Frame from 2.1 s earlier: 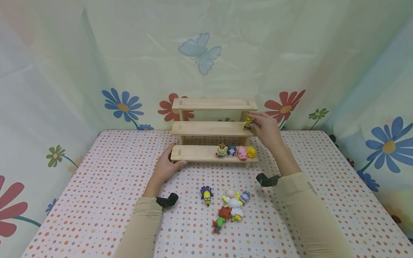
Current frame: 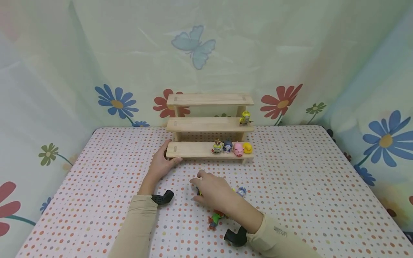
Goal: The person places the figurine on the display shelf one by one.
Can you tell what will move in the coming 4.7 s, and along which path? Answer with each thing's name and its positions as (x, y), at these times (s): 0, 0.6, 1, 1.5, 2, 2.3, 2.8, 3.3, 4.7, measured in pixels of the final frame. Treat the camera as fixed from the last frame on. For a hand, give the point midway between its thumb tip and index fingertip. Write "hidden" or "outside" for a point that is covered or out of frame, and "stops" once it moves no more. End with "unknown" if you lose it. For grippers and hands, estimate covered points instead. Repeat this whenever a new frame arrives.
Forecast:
minion figurine with purple cape: (199, 191) (199, 192) (201, 177) (204, 163) (200, 173) (198, 190) (196, 196) hidden (201, 181)
right hand: (201, 190) (204, 190) (205, 177) (208, 164) (205, 180) (204, 196) (202, 193) (205, 198) (211, 183)

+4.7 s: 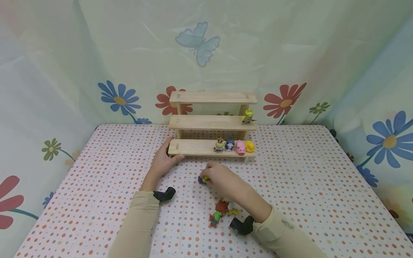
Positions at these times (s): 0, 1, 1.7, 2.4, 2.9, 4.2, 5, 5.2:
minion figurine with purple cape: (203, 179) (201, 178) (210, 139) (206, 144) stops
right hand: (213, 181) (209, 177) (219, 138) (217, 144) (216, 146) (217, 145) (232, 186) (233, 194)

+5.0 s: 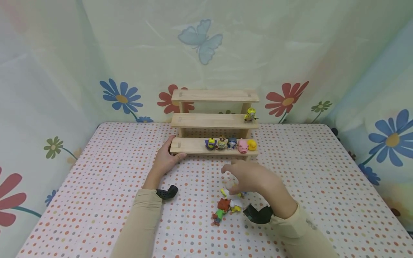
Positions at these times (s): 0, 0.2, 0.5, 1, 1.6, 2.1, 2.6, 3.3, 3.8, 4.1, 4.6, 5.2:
Pikachu figurine in white hood: (234, 201) (234, 201) (234, 201) (232, 196) (226, 187) (213, 171) (211, 174) (208, 177) (204, 167) (199, 146) (194, 138) (197, 139)
right hand: (234, 184) (235, 192) (237, 193) (235, 188) (230, 178) (220, 164) (213, 172) (211, 180) (209, 168) (205, 148) (200, 138) (203, 138)

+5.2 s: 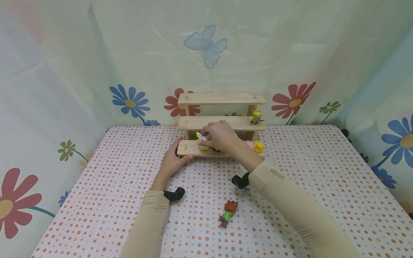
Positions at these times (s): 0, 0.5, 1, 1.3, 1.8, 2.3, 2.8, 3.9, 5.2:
round white figurine: (237, 179) (237, 179) (237, 179) (237, 179) (237, 179) (237, 178) (233, 175) (230, 165) (195, 145)
right hand: (209, 140) (210, 140) (219, 132) (237, 140) (247, 175) (244, 180) (241, 177) (235, 163) (202, 145)

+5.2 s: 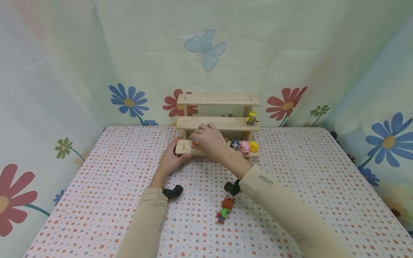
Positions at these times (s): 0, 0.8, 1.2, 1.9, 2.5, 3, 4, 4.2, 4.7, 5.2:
blue striped figurine: (243, 184) (243, 184) (243, 184) (243, 184) (243, 184) (242, 184) (247, 149) (251, 138) (243, 114) (242, 117)
right hand: (200, 144) (199, 143) (200, 144) (241, 158) (248, 181) (249, 188) (251, 151) (256, 138) (250, 116) (250, 119)

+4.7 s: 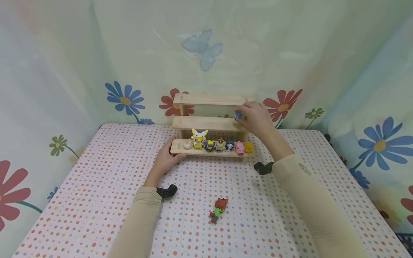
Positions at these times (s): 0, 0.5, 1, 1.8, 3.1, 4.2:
fox figurine in green shirt: (218, 210) (218, 210) (218, 210) (217, 210) (224, 162) (228, 115)
right hand: (245, 117) (245, 120) (244, 120) (220, 209) (232, 167) (235, 114)

